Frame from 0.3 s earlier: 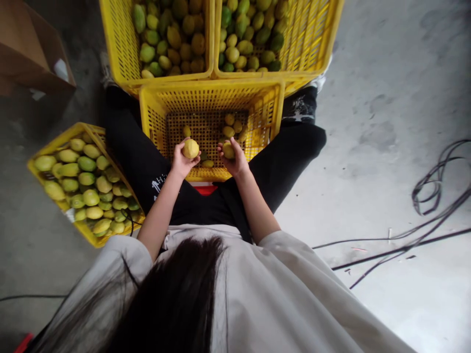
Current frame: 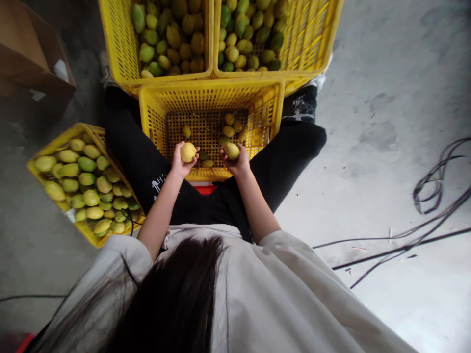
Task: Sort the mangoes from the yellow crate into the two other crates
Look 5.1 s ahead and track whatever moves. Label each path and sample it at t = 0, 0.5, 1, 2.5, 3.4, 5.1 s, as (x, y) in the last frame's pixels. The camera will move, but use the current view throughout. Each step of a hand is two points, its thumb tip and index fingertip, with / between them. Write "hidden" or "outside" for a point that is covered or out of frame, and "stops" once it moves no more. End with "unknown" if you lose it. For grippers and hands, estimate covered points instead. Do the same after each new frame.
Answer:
yellow mango: (188, 152) (189, 152) (191, 153) (198, 153) (191, 152) (192, 152)
yellow-green mango: (231, 151) (229, 148) (230, 153) (217, 153) (226, 148) (224, 150)
left hand: (183, 135)/(190, 140) (183, 136)/(191, 140) (187, 138)/(192, 141) (190, 134)/(200, 142) (191, 137)/(189, 141) (194, 137)/(191, 144)
right hand: (233, 138)/(228, 142) (231, 132)/(229, 141) (229, 134)/(225, 142) (217, 140)/(215, 145) (220, 129)/(221, 142) (218, 135)/(223, 145)

